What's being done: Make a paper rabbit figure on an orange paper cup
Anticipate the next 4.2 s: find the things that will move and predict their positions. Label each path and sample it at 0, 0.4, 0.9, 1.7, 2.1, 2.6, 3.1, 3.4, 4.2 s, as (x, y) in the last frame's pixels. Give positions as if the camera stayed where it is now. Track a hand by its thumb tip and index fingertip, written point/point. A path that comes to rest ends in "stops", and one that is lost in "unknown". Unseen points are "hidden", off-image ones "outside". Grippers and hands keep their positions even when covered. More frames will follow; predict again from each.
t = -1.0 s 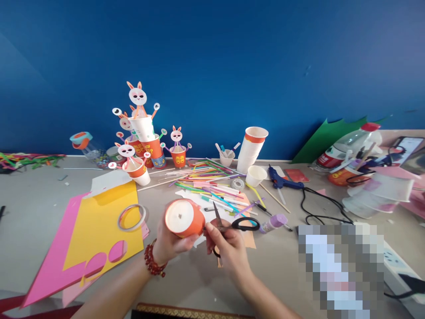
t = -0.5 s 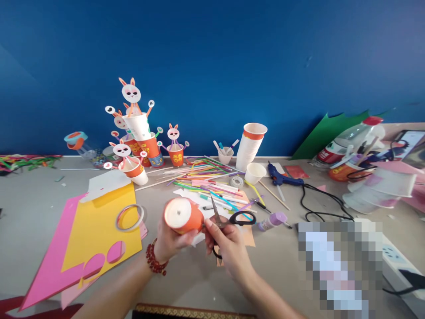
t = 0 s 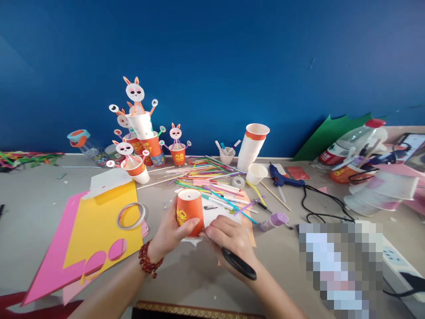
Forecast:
orange paper cup: (190, 213) (190, 214) (192, 215) (196, 222) (197, 231) (198, 236) (189, 217) (185, 217) (181, 209)
black-handled scissors: (229, 255) (232, 249) (226, 252) (229, 265) (224, 271) (221, 276) (225, 256) (227, 229) (234, 235)
left hand: (195, 216)/(191, 199) (194, 212)/(193, 202) (197, 215)/(197, 202) (197, 218)/(206, 211) (203, 227)/(211, 224) (204, 230)/(210, 229) (193, 223)/(191, 200) (192, 233)/(185, 199) (180, 212)/(188, 202)
right hand: (205, 232)/(207, 245) (205, 232)/(207, 242) (202, 235)/(204, 245) (202, 242)/(204, 247) (201, 251)/(206, 258) (199, 254)/(206, 260) (202, 238)/(202, 247) (203, 227)/(207, 246) (209, 229)/(207, 235)

